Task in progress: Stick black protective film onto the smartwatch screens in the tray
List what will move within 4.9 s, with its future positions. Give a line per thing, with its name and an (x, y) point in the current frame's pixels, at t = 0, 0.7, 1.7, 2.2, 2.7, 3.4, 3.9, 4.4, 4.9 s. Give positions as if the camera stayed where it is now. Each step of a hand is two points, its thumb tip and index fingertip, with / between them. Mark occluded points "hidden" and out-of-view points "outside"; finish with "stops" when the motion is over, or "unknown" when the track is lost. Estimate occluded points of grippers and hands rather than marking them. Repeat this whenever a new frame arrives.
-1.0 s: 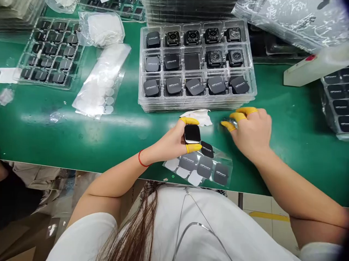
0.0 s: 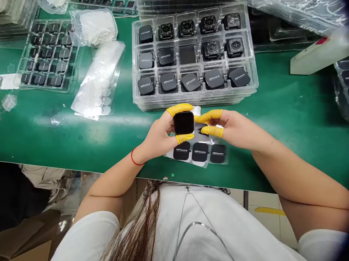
black smartwatch body: (184, 123) (189, 133) (192, 133) (186, 55) stops
black smartwatch body: (211, 49) (211, 49) (211, 49) (205, 54) (213, 43) (191, 132) (184, 123) (181, 134) (200, 131)
white wiping cloth: (196, 112) (196, 112) (196, 112) (196, 112) (196, 112) (181, 116) (197, 112) (181, 126) (238, 113)
clear backing sheet of black films: (201, 148) (199, 156) (199, 156) (196, 150) (198, 145) (203, 161) (201, 155) (199, 154) (192, 156)
black protective film with logo: (201, 130) (192, 134) (192, 133) (186, 55) stops
left hand: (196, 138)/(191, 110) (195, 144)/(199, 122) (197, 146)/(201, 123) (192, 134)/(190, 110) (190, 130)/(188, 107) (199, 147)/(198, 124) (196, 138)/(191, 122) (194, 140)/(189, 120) (189, 138)/(190, 124)
right hand: (199, 125)/(198, 120) (194, 128)/(194, 129) (189, 135)/(189, 119) (201, 40)/(198, 39) (222, 42)/(211, 37) (200, 120)/(195, 117) (197, 120)/(194, 125) (188, 129)/(183, 131) (203, 134)/(204, 128)

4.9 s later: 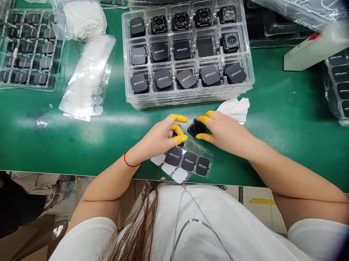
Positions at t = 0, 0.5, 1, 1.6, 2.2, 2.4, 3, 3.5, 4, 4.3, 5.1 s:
black smartwatch body: (196, 130) (193, 128) (189, 131) (188, 135) (171, 110) (179, 115) (188, 128) (191, 129) (207, 47) stops
black smartwatch body: (230, 42) (230, 42) (230, 42) (230, 42) (230, 42) (230, 42) (230, 42) (230, 42) (230, 42) (229, 42) (184, 127)
white wiping cloth: (234, 110) (234, 110) (225, 112) (182, 125) (193, 115) (196, 113) stops
clear backing sheet of black films: (190, 156) (197, 161) (199, 161) (196, 162) (187, 143) (194, 152) (193, 157) (193, 157) (191, 148) (195, 151) (196, 150)
black protective film with logo: hidden hidden hidden hidden hidden (190, 127) (189, 129) (192, 129) (207, 47) stops
left hand: (186, 138)/(186, 123) (195, 145)/(195, 117) (196, 147)/(195, 121) (196, 147)/(193, 128) (187, 119)/(176, 104) (193, 130)/(182, 111) (193, 141)/(190, 121) (194, 142)/(191, 120) (187, 132)/(184, 107) (189, 134)/(190, 115) (195, 139)/(192, 119)
right hand: (200, 132)/(201, 127) (187, 131)/(193, 131) (226, 118)/(228, 122) (187, 121)/(184, 124) (187, 130)/(182, 131) (195, 126)/(193, 126) (193, 125)/(192, 126) (185, 132)/(184, 115) (226, 40)/(224, 32) (234, 47)/(231, 39) (215, 117)/(213, 119)

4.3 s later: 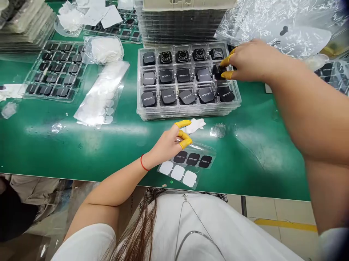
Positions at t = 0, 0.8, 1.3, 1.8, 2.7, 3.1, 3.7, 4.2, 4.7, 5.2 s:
black smartwatch body: (219, 72) (186, 135) (188, 134) (180, 125) (183, 130) (188, 138) (189, 139) (188, 137) (225, 67) (220, 72)
white wiping cloth: (196, 125) (196, 125) (197, 129) (194, 122) (187, 121) stops
clear backing sheet of black films: (195, 154) (196, 153) (196, 153) (197, 147) (196, 143) (200, 153) (200, 153) (200, 153) (200, 147) (195, 143)
black protective film with logo: (206, 161) (206, 161) (206, 161) (206, 161) (220, 127) (190, 138) (190, 139) (189, 137) (225, 67) (220, 72)
left hand: (190, 142)/(190, 125) (195, 146)/(192, 128) (195, 149)/(193, 130) (192, 136)/(184, 117) (192, 140)/(187, 121) (195, 149)/(195, 128) (195, 149)/(195, 129) (195, 150)/(195, 129) (192, 142)/(186, 116) (189, 140)/(189, 123)
right hand: (224, 74)/(222, 69) (212, 128)/(210, 129) (195, 130)/(193, 132) (202, 129)/(200, 120) (222, 120)/(222, 119) (193, 130)/(190, 130) (194, 130)/(191, 129) (189, 138)/(188, 126) (234, 55)/(230, 52) (214, 60)/(224, 48)

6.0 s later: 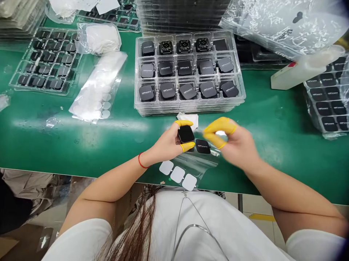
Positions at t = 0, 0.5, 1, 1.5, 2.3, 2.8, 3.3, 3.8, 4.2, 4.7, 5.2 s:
black smartwatch body: (186, 134) (189, 138) (189, 137) (179, 123) (188, 137) (191, 138) (201, 108) (212, 76) (222, 46) stops
black smartwatch body: (202, 45) (202, 45) (202, 45) (202, 45) (202, 45) (202, 45) (202, 45) (205, 35) (185, 131) (189, 140) (187, 136)
white wiping cloth: (189, 120) (189, 118) (189, 122) (188, 120) (188, 120) (188, 120) (188, 120) (188, 120) (188, 120) (185, 120) (187, 137)
clear backing sheet of black films: (203, 149) (203, 149) (203, 149) (196, 132) (199, 156) (199, 156) (198, 144) (197, 143) (196, 156) (196, 156) (191, 152)
black protective film with logo: (202, 146) (202, 146) (202, 146) (201, 128) (191, 137) (192, 138) (201, 109) (212, 76) (222, 46) stops
left hand: (195, 146)/(193, 127) (196, 150)/(196, 130) (196, 149)/(195, 128) (192, 133)/(184, 114) (195, 148)/(196, 127) (195, 151)/(198, 130) (191, 139)/(189, 117) (189, 135)/(187, 117) (196, 145)/(192, 121) (197, 153)/(196, 132) (195, 150)/(196, 129)
right hand: (207, 133)/(204, 134) (193, 127)/(191, 127) (193, 128)/(190, 131) (209, 125)/(208, 124) (191, 132)/(190, 132) (184, 141)/(184, 127) unknown

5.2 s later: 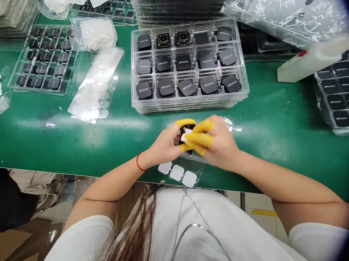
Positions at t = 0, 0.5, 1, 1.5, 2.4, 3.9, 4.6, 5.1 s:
black smartwatch body: (187, 134) (179, 123) (174, 116) (188, 130) (188, 132) (200, 33) (204, 34) (204, 34)
black smartwatch body: (183, 38) (183, 38) (183, 38) (183, 38) (183, 38) (183, 38) (186, 120) (187, 133)
white wiping cloth: (186, 136) (193, 118) (192, 118) (189, 114) stops
clear backing sheet of black films: (191, 151) (186, 146) (181, 142) (197, 152) stops
black protective film with logo: hidden hidden (180, 138) (194, 132) (189, 133) (200, 33) (204, 34) (204, 34)
left hand: (195, 148)/(196, 126) (190, 134)/(181, 111) (187, 125)/(180, 110) (196, 140)/(192, 122) (195, 144)/(191, 122) (187, 138)/(189, 114) (193, 136)/(177, 101) (196, 146)/(192, 124)
right hand: (186, 135)/(183, 139) (189, 132)/(186, 129) (188, 132)/(184, 132) (197, 125)/(197, 124) (192, 129)/(192, 126) (205, 16)/(206, 24) (187, 109)/(178, 108) (206, 120)/(205, 113)

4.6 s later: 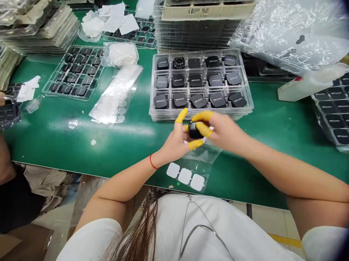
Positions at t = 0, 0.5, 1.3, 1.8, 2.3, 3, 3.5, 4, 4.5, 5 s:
black smartwatch body: (195, 130) (198, 141) (198, 141) (182, 121) (189, 128) (194, 136) (199, 146) (199, 145) (214, 53) hidden
clear backing sheet of black films: (206, 152) (206, 152) (206, 152) (216, 132) hidden hidden hidden hidden hidden hidden
clear sheet with three white-backed films: (185, 176) (185, 176) (185, 176) (200, 155) (213, 136) (208, 164) (207, 171) (207, 171) (215, 153) (212, 145)
black protective film with logo: hidden hidden hidden hidden (212, 135) (218, 139) (202, 146) (200, 145) (215, 53) hidden
left hand: (204, 143)/(189, 112) (206, 153)/(202, 133) (206, 155)/(205, 137) (195, 129)/(188, 112) (202, 139)/(195, 119) (206, 148)/(201, 129) (205, 156)/(207, 137) (204, 156)/(207, 137) (204, 146)/(201, 124) (199, 145)/(205, 135)
right hand: (199, 119)/(191, 118) (214, 130)/(212, 124) (204, 130)/(200, 132) (222, 163)/(208, 162) (211, 134)/(204, 128) (223, 135)/(220, 135) (206, 140)/(202, 139) (206, 139)/(202, 134) (220, 45)/(214, 45) (180, 66)/(181, 61)

